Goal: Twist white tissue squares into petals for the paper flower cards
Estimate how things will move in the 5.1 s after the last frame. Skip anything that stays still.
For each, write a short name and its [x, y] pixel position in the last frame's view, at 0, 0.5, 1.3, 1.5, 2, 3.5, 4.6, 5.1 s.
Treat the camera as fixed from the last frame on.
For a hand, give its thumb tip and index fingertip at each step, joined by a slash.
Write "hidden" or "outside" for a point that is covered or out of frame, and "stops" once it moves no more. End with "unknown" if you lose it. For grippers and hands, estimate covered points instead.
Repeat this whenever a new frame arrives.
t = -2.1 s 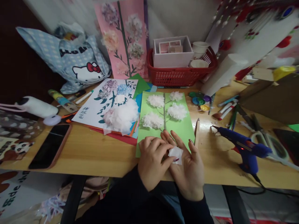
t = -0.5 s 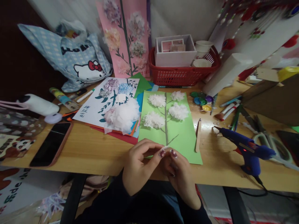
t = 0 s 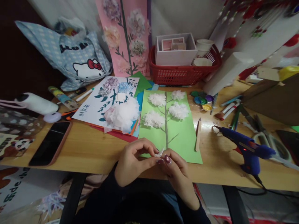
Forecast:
white tissue square: [160, 154] [159, 159] [160, 156] [160, 155] [160, 155] [158, 156] [152, 153] [154, 155]
left hand: [162, 158]/[152, 159] [160, 163]/[151, 165] [153, 156]/[160, 158] [155, 157]/[161, 158] [152, 154]/[159, 159] [153, 156]/[157, 158] [150, 145]/[148, 148] [149, 145]/[149, 150]
right hand: [166, 155]/[160, 166] [160, 160]/[160, 170] [160, 156]/[160, 166] [160, 156]/[161, 166] [159, 155]/[161, 166] [157, 155]/[162, 166] [159, 156]/[159, 167] [157, 155]/[157, 163]

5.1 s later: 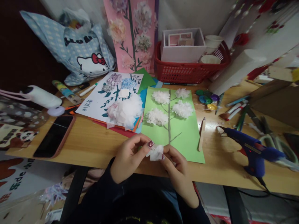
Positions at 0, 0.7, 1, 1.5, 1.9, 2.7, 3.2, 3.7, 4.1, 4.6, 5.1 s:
white tissue square: [156, 152] [156, 153] [157, 151] [161, 149] [160, 151] [157, 152] [166, 148] [162, 150] [162, 151] [160, 153] [159, 155]
left hand: [152, 142]/[152, 148] [144, 136]/[144, 143] [147, 139]/[149, 143] [153, 146]/[159, 146] [155, 146]/[160, 150] [126, 114]/[125, 120] [167, 158]/[171, 154] [158, 148]/[158, 150] [163, 155]/[157, 159] [161, 156]/[157, 160] [159, 160]/[155, 163]
right hand: [160, 152]/[160, 160] [160, 152]/[161, 162] [161, 152]/[160, 160] [161, 151]/[161, 157] [161, 151]/[160, 158] [161, 151]/[159, 160] [166, 149]/[162, 157] [166, 150]/[158, 155] [166, 153]/[158, 159] [161, 154]/[160, 160] [158, 157]/[159, 164]

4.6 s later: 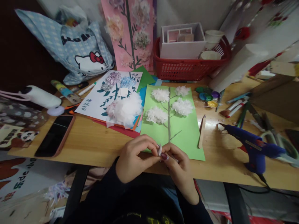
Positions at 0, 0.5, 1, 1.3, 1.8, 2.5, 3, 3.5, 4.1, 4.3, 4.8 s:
white tissue square: [160, 151] [158, 153] [157, 154] [157, 153] [156, 151] [157, 152] [157, 151] [157, 151] [157, 151] [157, 151] [152, 148]
left hand: [160, 154]/[157, 158] [159, 157]/[155, 161] [156, 159]/[154, 162] [155, 160]/[153, 164] [153, 158]/[153, 154] [152, 152]/[162, 151] [151, 151]/[161, 151] [151, 152]/[161, 151] [151, 152]/[160, 151] [155, 152]/[158, 148] [143, 137]/[144, 141]
right hand: [160, 152]/[160, 158] [157, 155]/[158, 162] [158, 157]/[158, 163] [156, 158]/[157, 164] [156, 154]/[153, 161] [158, 150]/[157, 158] [158, 151]/[155, 157] [158, 150]/[156, 158] [159, 151]/[155, 158] [157, 152]/[153, 157] [156, 152]/[154, 161]

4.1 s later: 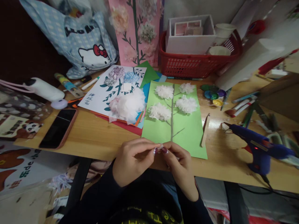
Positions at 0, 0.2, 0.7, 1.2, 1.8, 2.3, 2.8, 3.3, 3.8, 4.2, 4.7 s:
white tissue square: [160, 147] [160, 147] [154, 144] [157, 148] [185, 146] [182, 143] [171, 140] [158, 143] [163, 152] [163, 153] [162, 154]
left hand: [154, 148]/[163, 148] [157, 148]/[161, 145] [146, 133]/[146, 137] [158, 141]/[159, 139] [121, 99]/[123, 90] [176, 145]/[182, 144] [170, 141]/[167, 142] [169, 152]/[155, 150] [171, 168]/[158, 161] [171, 166]/[155, 162] [163, 152]/[159, 161]
right hand: [161, 148]/[157, 154] [159, 148]/[155, 153] [158, 148]/[156, 157] [158, 149]/[154, 155] [193, 134]/[184, 132] [204, 134]/[182, 125] [178, 141]/[175, 143] [172, 148]/[168, 159] [166, 153]/[165, 164] [164, 150]/[166, 166] [164, 150]/[167, 166]

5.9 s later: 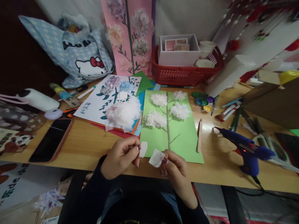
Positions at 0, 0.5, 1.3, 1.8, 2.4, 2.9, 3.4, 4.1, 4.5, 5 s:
white tissue square: [156, 158] [159, 158] [156, 156] [157, 155] [161, 153] [160, 153] [159, 152] [158, 152] [158, 153] [161, 153]
left hand: [142, 150]/[138, 157] [161, 159]/[153, 168] [153, 146]/[148, 159] [130, 122]/[124, 133] [155, 152]/[163, 151] [154, 154]/[162, 153] [154, 151]/[152, 149] [154, 149]/[155, 153] [153, 149]/[153, 153] [158, 151]/[157, 155]
right hand: [162, 156]/[163, 172] [159, 157]/[164, 172] [163, 154]/[165, 171] [164, 153]/[163, 168] [163, 152]/[159, 164] [162, 153]/[158, 166] [161, 154]/[157, 163] [158, 155]/[155, 161] [161, 154]/[155, 159] [165, 150]/[163, 165]

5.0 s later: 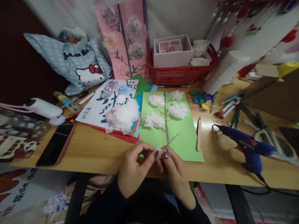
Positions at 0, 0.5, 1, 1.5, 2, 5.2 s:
white tissue square: [159, 153] [158, 155] [157, 154] [155, 153] [161, 151] [153, 60]
small stack of white tissue squares: [121, 99] [121, 99] [121, 99] [121, 99] [121, 99] [115, 70]
left hand: [156, 151]/[155, 155] [155, 152]/[155, 155] [146, 145]/[143, 146] [150, 149]/[147, 152] [124, 126]/[124, 126] [123, 78]/[120, 76]
right hand: [162, 150]/[161, 165] [162, 149]/[161, 162] [163, 148]/[162, 162] [164, 148]/[162, 161] [163, 148]/[159, 158] [160, 78]/[158, 68]

